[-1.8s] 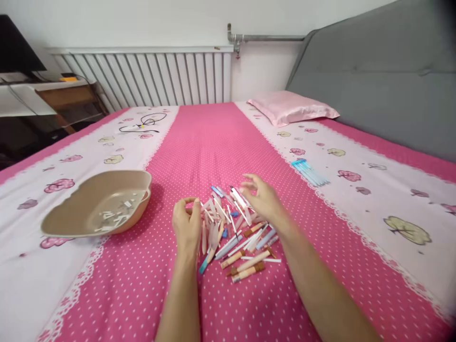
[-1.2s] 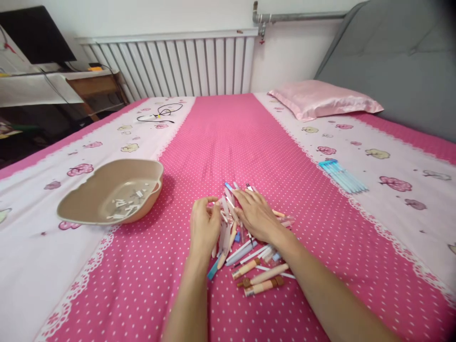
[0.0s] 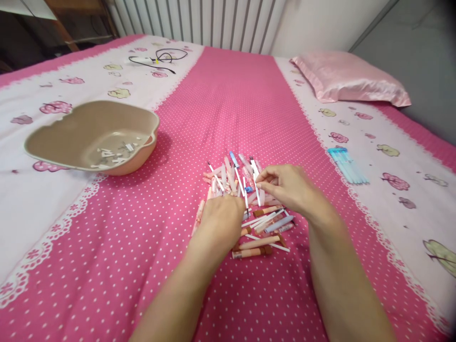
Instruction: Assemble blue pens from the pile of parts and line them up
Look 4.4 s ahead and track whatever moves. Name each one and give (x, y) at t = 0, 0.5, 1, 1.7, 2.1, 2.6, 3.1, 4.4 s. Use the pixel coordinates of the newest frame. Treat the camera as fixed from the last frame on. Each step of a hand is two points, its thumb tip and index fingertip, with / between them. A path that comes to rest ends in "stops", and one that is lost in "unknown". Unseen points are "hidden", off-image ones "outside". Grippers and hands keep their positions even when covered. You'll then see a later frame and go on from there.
pale blue lower pen barrel: hidden hidden (245, 205) (252, 201) (255, 200) (253, 196) (240, 190) (213, 170)
white pen refill: hidden hidden (251, 173) (275, 149) (271, 150) (268, 148) (247, 159) (200, 144)
left hand: (235, 222)/(238, 221) (238, 222)/(236, 219) (237, 216)/(235, 216) (246, 214)/(245, 213) (248, 215)/(249, 215) (249, 211)/(252, 209) (240, 194)/(245, 189) (213, 170)/(213, 171)
right hand: (258, 184)/(257, 185) (250, 197)/(249, 189) (258, 189)/(249, 166) (267, 162)/(282, 117) (264, 165)/(278, 119) (261, 170)/(274, 118) (255, 169)/(244, 148) (241, 173)/(238, 169)

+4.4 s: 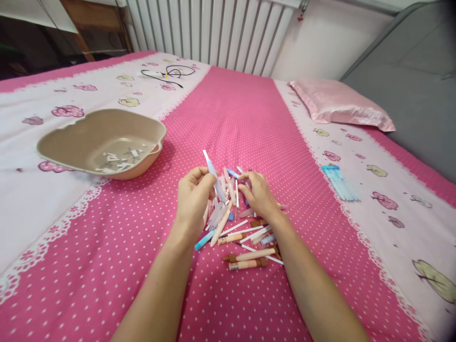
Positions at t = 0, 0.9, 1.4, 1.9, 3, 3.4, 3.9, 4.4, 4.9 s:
pale blue lower pen barrel: (216, 181) (224, 192) (225, 183) (239, 190) (243, 190) (242, 191) (241, 190) (243, 191) (239, 196)
blue upper pen barrel: (234, 175) (227, 176) (248, 171) (273, 156) (257, 161) (254, 163) (253, 164) stops
white pen refill: (206, 156) (214, 161) (226, 163) (246, 177) hidden hidden hidden hidden hidden
left hand: (216, 181)/(216, 181) (223, 185)/(224, 186) (225, 189)/(229, 186) (236, 199)/(239, 200) (238, 200)/(245, 201) stops
right hand: (241, 184)/(238, 180) (236, 186)/(232, 181) (247, 182)/(243, 178) (265, 164)/(264, 160) (253, 171)/(247, 162) (251, 175)/(244, 165) (249, 177)/(242, 167) (248, 178)/(247, 175) (254, 175)/(248, 157)

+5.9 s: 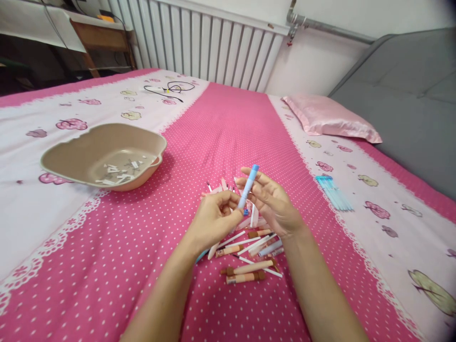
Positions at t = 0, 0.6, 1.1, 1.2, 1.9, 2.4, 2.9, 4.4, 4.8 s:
pale blue lower pen barrel: (241, 205) (240, 206) (237, 214) (237, 215) (240, 213) (242, 212) (239, 211) (239, 207) (241, 207)
blue upper pen barrel: (251, 179) (252, 180) (248, 178) (248, 178) (247, 181) (249, 178) (248, 182) (248, 186) (253, 188)
left hand: (241, 213)/(246, 211) (240, 214)/(246, 212) (241, 213)/(246, 214) (240, 213)/(245, 216) (253, 213)/(243, 211) (250, 206)/(257, 209) (252, 210)/(245, 213) (245, 210)/(245, 209) (243, 213)/(244, 216)
right hand: (251, 189)/(245, 171) (245, 195)/(244, 176) (248, 191)/(240, 173) (247, 194)/(238, 174) (244, 200)/(242, 179) (245, 195)/(240, 180) (241, 201)/(238, 192) (245, 196)/(246, 189) (262, 184)/(263, 170)

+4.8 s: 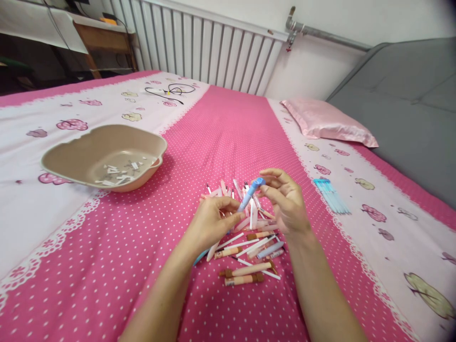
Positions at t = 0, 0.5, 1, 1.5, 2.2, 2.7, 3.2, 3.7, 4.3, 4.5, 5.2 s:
pale blue lower pen barrel: (240, 209) (242, 213) (241, 211) (238, 207) (218, 188) (308, 181) (363, 202) (349, 191) (350, 192) (346, 192) (343, 192)
blue upper pen barrel: (252, 190) (258, 189) (252, 186) (248, 182) (205, 152) (305, 148) (365, 181) (345, 173) (344, 176) (340, 178) (336, 179)
left hand: (242, 216)/(243, 218) (242, 219)/(246, 221) (245, 217)/(246, 219) (241, 213)/(242, 213) (229, 188)/(218, 182) (342, 287)/(334, 254) (335, 331)/(337, 286) (332, 327)/(350, 287) unknown
right hand: (261, 186)/(262, 173) (266, 182)/(263, 173) (259, 187)/(257, 167) (253, 188)/(252, 169) (216, 207)/(224, 199) (312, 196)/(310, 195) (370, 214)/(368, 213) (361, 202)/(356, 200) (360, 203)/(356, 201) (358, 202)/(354, 201) (357, 200)/(352, 199)

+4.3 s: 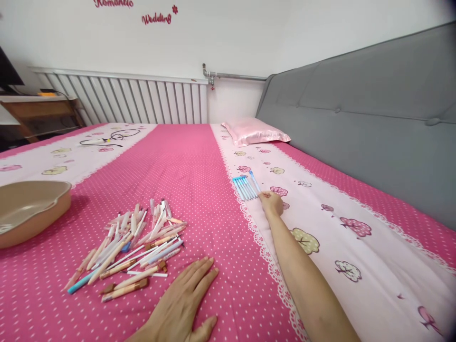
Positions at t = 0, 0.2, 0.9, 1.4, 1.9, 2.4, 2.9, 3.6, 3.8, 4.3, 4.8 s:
right hand: (261, 194)/(261, 193) (260, 194)/(261, 194) (259, 192)/(260, 193) (258, 192)/(259, 193) (268, 192)/(266, 193) (271, 225)/(278, 221) (273, 262)/(287, 250) (275, 279)/(290, 266) (274, 278)/(289, 266) (217, 234)/(235, 224) (171, 216)/(173, 218)

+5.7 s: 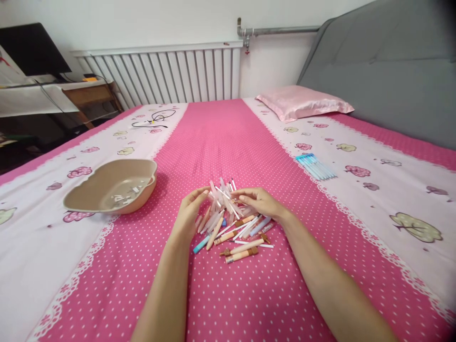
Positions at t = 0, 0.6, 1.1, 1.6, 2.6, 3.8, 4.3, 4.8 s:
white pen refill: hidden hidden hidden (255, 245) (255, 245) hidden (241, 250) (230, 224)
left hand: (210, 192)/(211, 190) (221, 213)/(205, 198) (225, 211)/(219, 196) (214, 207)/(214, 199) (226, 224)/(225, 220) (222, 209)/(217, 208) (212, 200)/(208, 202) (210, 198)/(205, 200)
right hand: (238, 198)/(229, 194) (250, 220)/(242, 199) (242, 208)/(232, 194) (247, 193)/(240, 184) (252, 192)/(248, 184) (240, 244)/(239, 244) (231, 264)/(240, 255) (226, 229)/(224, 229)

